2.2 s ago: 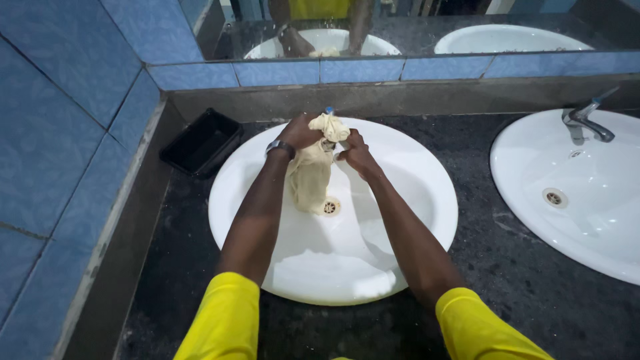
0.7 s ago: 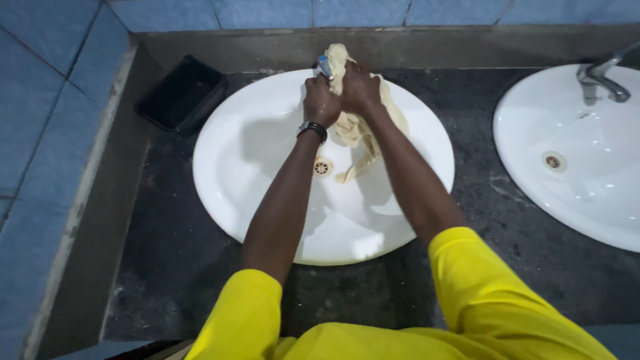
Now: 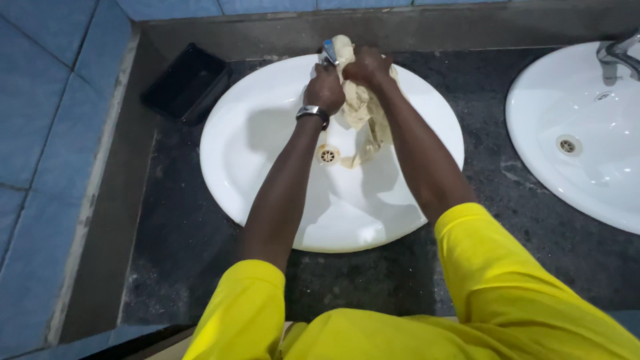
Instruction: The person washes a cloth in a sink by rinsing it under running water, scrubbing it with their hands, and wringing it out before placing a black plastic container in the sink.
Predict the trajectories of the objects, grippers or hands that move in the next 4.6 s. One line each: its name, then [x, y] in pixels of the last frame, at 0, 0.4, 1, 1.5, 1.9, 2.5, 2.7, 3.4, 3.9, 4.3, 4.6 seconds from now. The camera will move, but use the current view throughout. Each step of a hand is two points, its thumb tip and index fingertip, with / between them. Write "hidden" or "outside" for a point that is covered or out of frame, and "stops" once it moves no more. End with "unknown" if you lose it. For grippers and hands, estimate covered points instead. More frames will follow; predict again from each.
cream cloth: [361, 107] [408, 115] [356, 136] [375, 113] [387, 126] [364, 127] [364, 127] [364, 127] [364, 127] [365, 129] [378, 106]
left hand: [334, 83]/[328, 69] [337, 82]/[331, 68] [344, 82]/[337, 65] [347, 83]/[342, 61] [350, 81]/[349, 64] [341, 91]/[350, 76] stops
right hand: [349, 77]/[354, 60] [403, 91]/[415, 69] [358, 112]/[356, 85] [362, 88]/[371, 63] [378, 121]/[381, 79] [368, 56]/[361, 54] [384, 57]/[374, 53] [364, 53]/[361, 49] [370, 58]/[371, 50] [389, 97]/[387, 92] [409, 37]/[416, 38]

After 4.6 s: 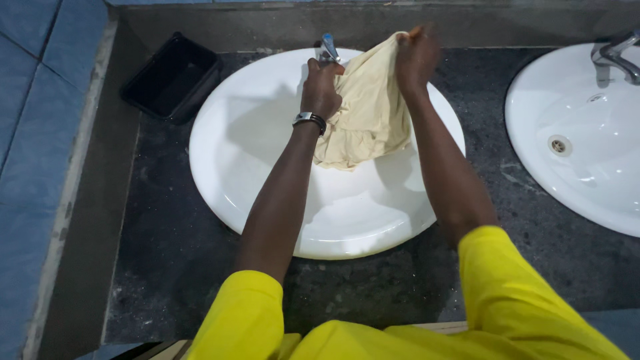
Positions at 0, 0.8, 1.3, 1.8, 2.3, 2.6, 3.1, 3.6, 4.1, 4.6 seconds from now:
cream cloth: [368, 108] [390, 133] [386, 120] [401, 135] [366, 112] [379, 131] [405, 193] [419, 159] [415, 156] [420, 159]
left hand: [329, 92]/[340, 72] [352, 110]/[320, 93] [393, 135]/[363, 126] [413, 147]/[395, 136] [375, 109]/[360, 102] [410, 147]/[386, 129] [400, 209]/[380, 204] [440, 183]/[420, 174] [437, 185]/[418, 175] [434, 186]/[416, 175]
right hand: [400, 37]/[408, 38] [447, 108]/[454, 101] [391, 55]/[391, 53] [418, 122]/[431, 107] [351, 66]/[363, 53] [408, 92]/[423, 95] [437, 184]/[456, 185] [452, 121]/[462, 117] [465, 127]/[470, 123] [471, 133]/[481, 127]

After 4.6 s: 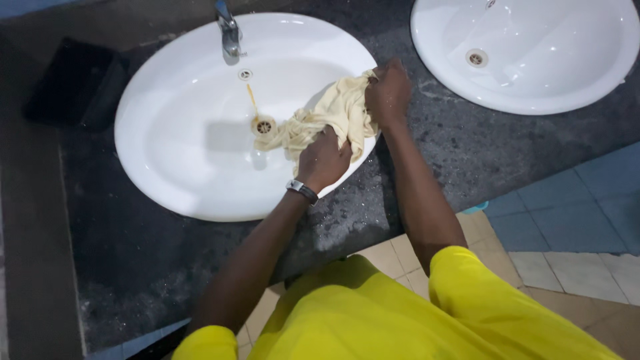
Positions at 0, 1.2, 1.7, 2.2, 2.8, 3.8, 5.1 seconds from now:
cream cloth: [330, 117] [288, 171] [171, 158] [211, 83] [201, 72] [197, 169] [191, 165]
black plastic container: [75, 85] [75, 85] [75, 85] [75, 85] [75, 85] [75, 85] outside
left hand: [347, 143]/[330, 135] [274, 192]/[261, 194] [186, 219]/[139, 171] [174, 59]/[146, 25] [139, 26]/outside [149, 194]/[155, 193] [141, 198]/[143, 199]
right hand: [374, 78]/[382, 68] [315, 170]/[313, 169] [182, 185]/[179, 184] [287, 65]/[297, 30] [280, 77]/[290, 30] [174, 215]/[158, 169] [39, 111]/[58, 119]

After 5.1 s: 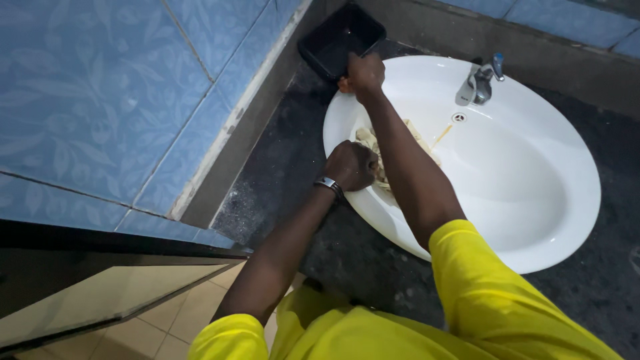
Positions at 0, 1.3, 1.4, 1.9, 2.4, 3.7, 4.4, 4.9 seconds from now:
cream cloth: [378, 155] [433, 173] stops
black plastic container: [341, 42] [520, 170] [521, 173] [517, 182] [546, 178] outside [539, 303] [549, 206]
left hand: [371, 169]/[369, 169] [387, 170]/[381, 173] [388, 171]/[382, 173] [386, 170]/[380, 174] [390, 169]/[383, 174] [401, 174]/[401, 177] [525, 261]/[517, 259] [531, 215]/[524, 202]
right hand: [351, 54]/[352, 66] [525, 205]/[536, 204] [527, 209]/[538, 207] [523, 220]/[532, 216] [546, 219]/[557, 211] outside outside [591, 273]/[592, 267]

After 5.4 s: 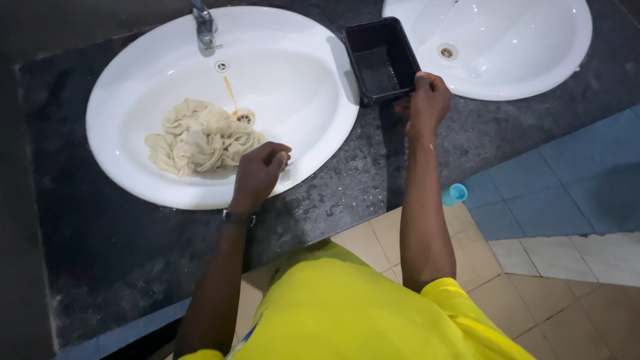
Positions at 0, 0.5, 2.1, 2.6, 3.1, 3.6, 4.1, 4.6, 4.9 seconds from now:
cream cloth: [201, 137] [201, 137] [198, 108] [207, 111] [210, 119] [189, 111] [212, 128] [210, 119] [209, 122]
black plastic container: [381, 60] [369, 63] [347, 70] stops
chrome faucet lever with blue cap: [198, 4] [198, 4] hidden outside hidden hidden hidden outside outside
left hand: [283, 154]/[288, 151] [287, 158]/[290, 154] [237, 144]/[204, 102] [235, 131]/[207, 99] [210, 121]/[217, 101] [181, 115]/[175, 110] [194, 102]/[192, 102] [186, 107]/[187, 111] [194, 99]/[192, 95]
right hand: [420, 73]/[413, 76] [415, 89]/[423, 80] unknown

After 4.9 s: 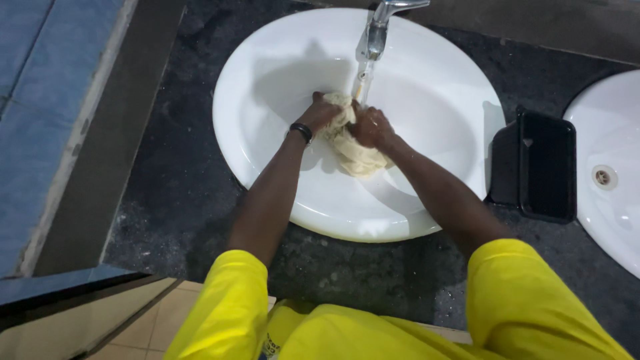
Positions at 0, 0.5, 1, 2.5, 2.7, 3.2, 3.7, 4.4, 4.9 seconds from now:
cream cloth: [353, 138] [386, 145] [316, 143] [374, 134] [377, 147] [365, 138] [367, 132] [369, 128] [367, 123]
chrome faucet lever with blue cap: [405, 4] hidden hidden hidden hidden [396, 10] [392, 10] [372, 10] hidden
left hand: [339, 109]/[336, 103] [354, 123]/[356, 122] [272, 127]/[275, 125] [268, 131]/[267, 109] [287, 140]/[278, 114] [362, 134]/[353, 101] [367, 124]/[349, 100] [364, 97]/[374, 104] [371, 93]/[378, 95]
right hand: [342, 127]/[354, 104] [368, 166]/[365, 111] [306, 149]/[311, 109] [343, 144]/[337, 117] [378, 117]/[378, 98] [411, 36]/outside [404, 48]/[410, 1] [371, 112]/[401, 89] [379, 107]/[388, 94]

